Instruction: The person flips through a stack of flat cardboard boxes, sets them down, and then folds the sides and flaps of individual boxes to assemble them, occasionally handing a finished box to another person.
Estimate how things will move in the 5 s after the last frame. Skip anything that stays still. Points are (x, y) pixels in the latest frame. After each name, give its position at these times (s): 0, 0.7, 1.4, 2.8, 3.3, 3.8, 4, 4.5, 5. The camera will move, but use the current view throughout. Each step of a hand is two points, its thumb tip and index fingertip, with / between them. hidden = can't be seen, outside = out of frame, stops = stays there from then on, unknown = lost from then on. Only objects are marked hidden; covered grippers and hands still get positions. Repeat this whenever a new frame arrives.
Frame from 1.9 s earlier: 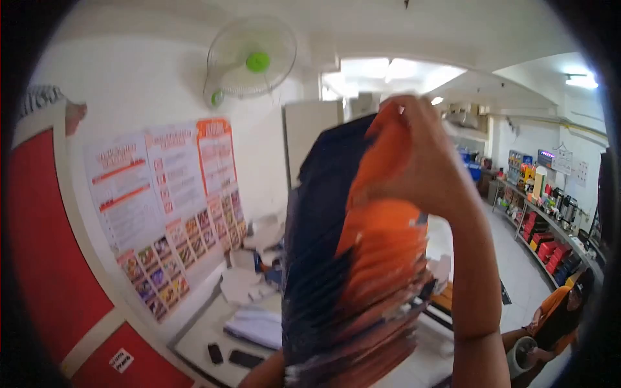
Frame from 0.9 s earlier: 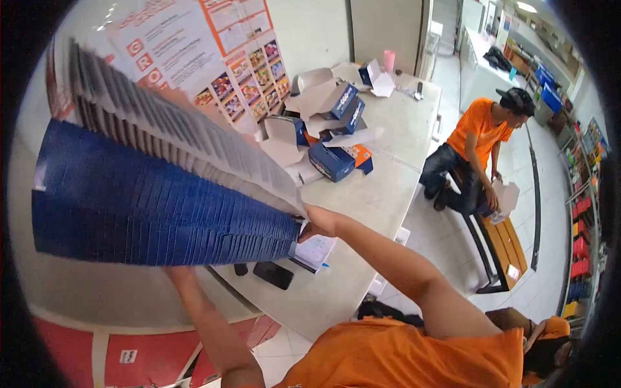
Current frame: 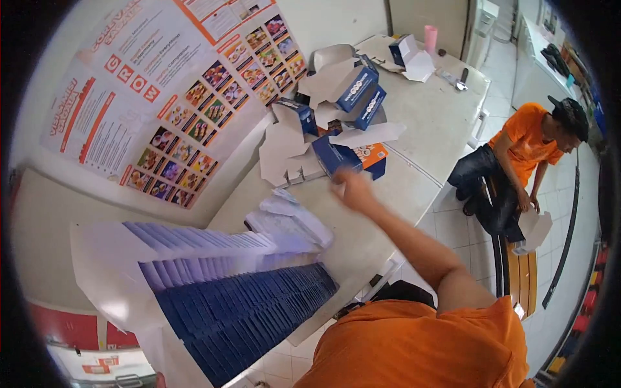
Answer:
tall stack of nested blue boxes: (228, 301) (255, 299) (258, 373) outside outside (249, 307) (256, 302) (255, 299) (201, 288)
folded blue takeaway box: (367, 112) outside (130, 327) (203, 246) (195, 311) (182, 301) (170, 301) (182, 281) (212, 286)
folded blue takeaway box: (347, 85) hidden hidden hidden hidden (356, 106) (351, 98) (363, 115) (381, 112)
left hand: (199, 367)/(157, 369) outside (172, 364)/(97, 335) (186, 379)/(165, 382) (207, 383)/(174, 380) (190, 386)/(162, 367) outside/(173, 376) outside/(171, 365) (179, 370)/(160, 349)
right hand: (332, 187)/(335, 178) (431, 86)/(466, 44) (124, 356)/(117, 234) (235, 318)/(220, 264) (186, 330)/(249, 291) (368, 118)/(378, 121) (371, 85)/(387, 84) (385, 103)/(389, 105) (394, 136)/(384, 120)

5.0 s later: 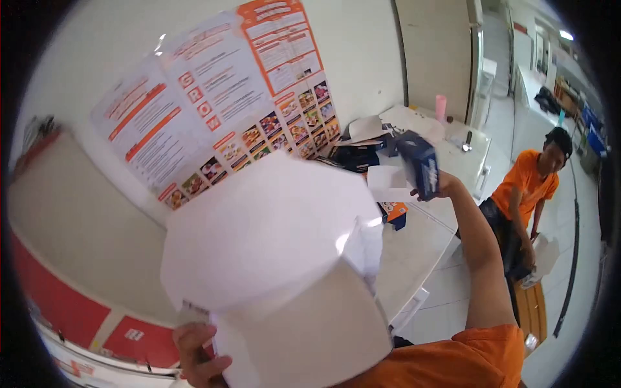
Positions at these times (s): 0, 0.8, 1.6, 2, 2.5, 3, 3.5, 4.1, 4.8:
tall stack of nested blue boxes: (286, 281) outside outside (313, 345) (313, 354) (307, 349) (308, 344) (311, 342) (323, 347)
folded blue takeaway box: (281, 291) (250, 359) hidden hidden hidden hidden hidden hidden hidden
folded blue takeaway box: (408, 170) (312, 222) (291, 298) (298, 306) (288, 326) (271, 324) (274, 315) (277, 325) (295, 309)
left hand: (236, 372)/(214, 347) outside/(228, 369) outside/(222, 385) (263, 382)/(237, 386) (261, 377)/(234, 371) (269, 387)/(215, 350) (272, 381)/(231, 343) outside/(260, 383) (306, 375)/(267, 381)
right hand: (420, 186)/(411, 174) (366, 249)/(378, 231) (372, 229)/(366, 185) (375, 242)/(381, 216) (374, 269)/(385, 253) (349, 287)/(360, 249) (378, 277)/(378, 229) (383, 256)/(381, 257) (373, 351)/(378, 298)

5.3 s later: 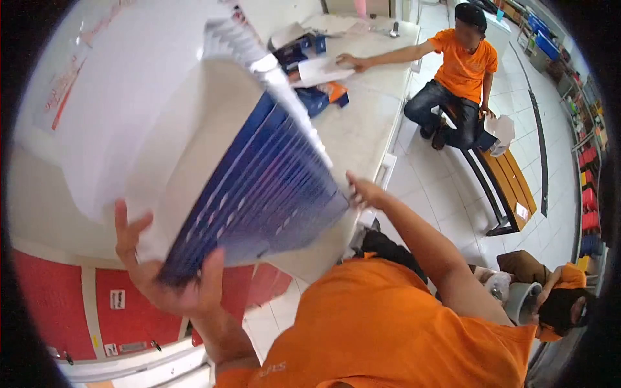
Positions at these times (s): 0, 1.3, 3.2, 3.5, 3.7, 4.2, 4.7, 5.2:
tall stack of nested blue boxes: (243, 179) (139, 157) (153, 158) stops
folded blue takeaway box: (175, 150) (98, 140) hidden hidden hidden hidden hidden hidden
folded blue takeaway box: (312, 101) (312, 101) (356, 118) (357, 116) (333, 110) (332, 88) (345, 78) (345, 78)
blue and orange cardboard box blank: hidden hidden (418, 121) (404, 142) (399, 134) (396, 131) (411, 104) (420, 73)
left hand: (230, 252)/(140, 222) (110, 154)/(96, 159) (355, 96)/(372, 96) (368, 101)/(389, 99) (345, 100)/(362, 97) (334, 91)/(332, 101) (290, 115)/(282, 103) (293, 115)/(295, 108)
right hand: (347, 167)/(348, 182) (205, 153)/(202, 168) (457, 144)/(459, 135) (373, 151)/(381, 144) (377, 147)/(395, 142) (388, 138)/(389, 134) (419, 106)/(416, 106) (434, 80)/(431, 78)

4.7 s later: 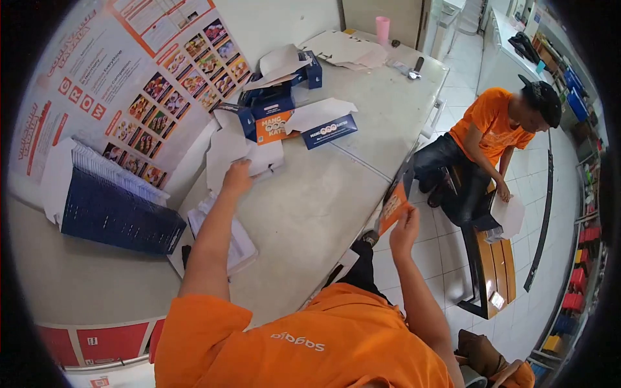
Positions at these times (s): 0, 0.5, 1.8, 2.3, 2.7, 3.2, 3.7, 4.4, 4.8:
blue and orange cardboard box blank: (396, 202) (419, 175) (423, 228) (465, 282) (412, 313) (411, 319) (456, 312) (445, 312) (463, 305)
blue and orange cardboard box blank: (247, 157) (250, 162) (295, 185) stops
pile of flat white box blanks: (244, 162) (248, 167) (292, 192) stops
left hand: (256, 173)/(250, 155) (258, 175)/(263, 165) (419, 245)/(419, 241) (437, 281)/(445, 278) (406, 307)/(405, 304) (406, 332)/(408, 325) (408, 347)/(414, 346) (454, 301)/(454, 301) (452, 315)/(459, 304)
right hand: (405, 208)/(402, 206) (434, 194)/(431, 187) (424, 276)/(438, 276) (458, 305)/(498, 289) (434, 311)/(439, 306) (415, 341)/(420, 332) (483, 332)/(487, 320) (444, 343)/(459, 330) (434, 325)/(470, 321)

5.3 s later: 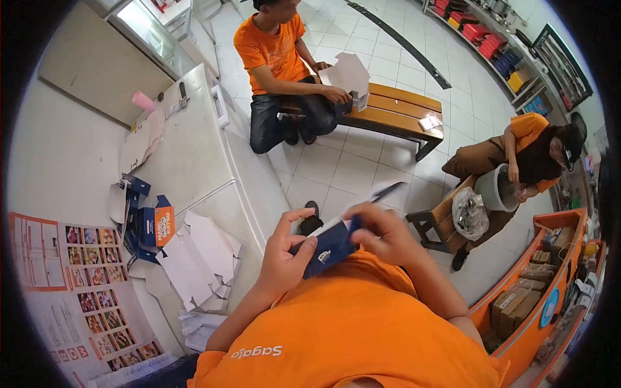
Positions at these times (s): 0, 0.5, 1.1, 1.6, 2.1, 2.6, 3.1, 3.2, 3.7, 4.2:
blue and orange cardboard box blank: (332, 244) (322, 238) (278, 222) (242, 251) (210, 321) (216, 333) (234, 330) (231, 327) (196, 320) (198, 336)
blue and orange cardboard box blank: (199, 260) (199, 260) (199, 260) (199, 260) (199, 260) (199, 260) (192, 263) (193, 255) (183, 241) (317, 191)
left hand: (313, 236)/(309, 209) (318, 245)/(300, 208) (271, 272)/(249, 222) (277, 304)/(238, 266) (258, 327)/(234, 318) (264, 341)/(249, 341) (279, 330)/(255, 339) (274, 326)/(249, 337) (241, 318)/(208, 333) (281, 227)/(281, 224)
right hand: (350, 234)/(348, 217) (334, 233)/(334, 222) (344, 216)/(336, 204) (304, 213)/(288, 209) (245, 284)/(231, 268) (243, 292)/(221, 279) (234, 271)/(216, 262) (232, 264)/(214, 254) (193, 209)/(186, 211) (298, 192)/(293, 170)

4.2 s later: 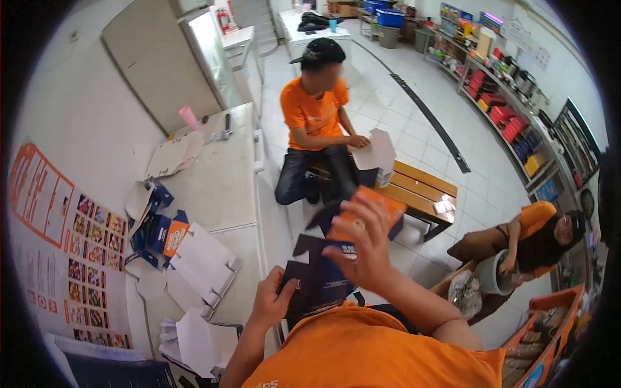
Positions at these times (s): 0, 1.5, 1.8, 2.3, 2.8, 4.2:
blue and orange cardboard box blank: (335, 254) (359, 293) (349, 299) (373, 254) (356, 258) (344, 298)
left hand: (297, 277)/(296, 274) (346, 299)/(354, 272) (347, 298)/(349, 263) (337, 262)/(344, 249) (369, 264)/(372, 256) (363, 320)/(375, 294)
right hand: (323, 253)/(325, 235) (368, 290)/(376, 278) (347, 317)/(363, 286) (425, 275)/(418, 264) (372, 282)/(386, 284) (370, 326)/(370, 318)

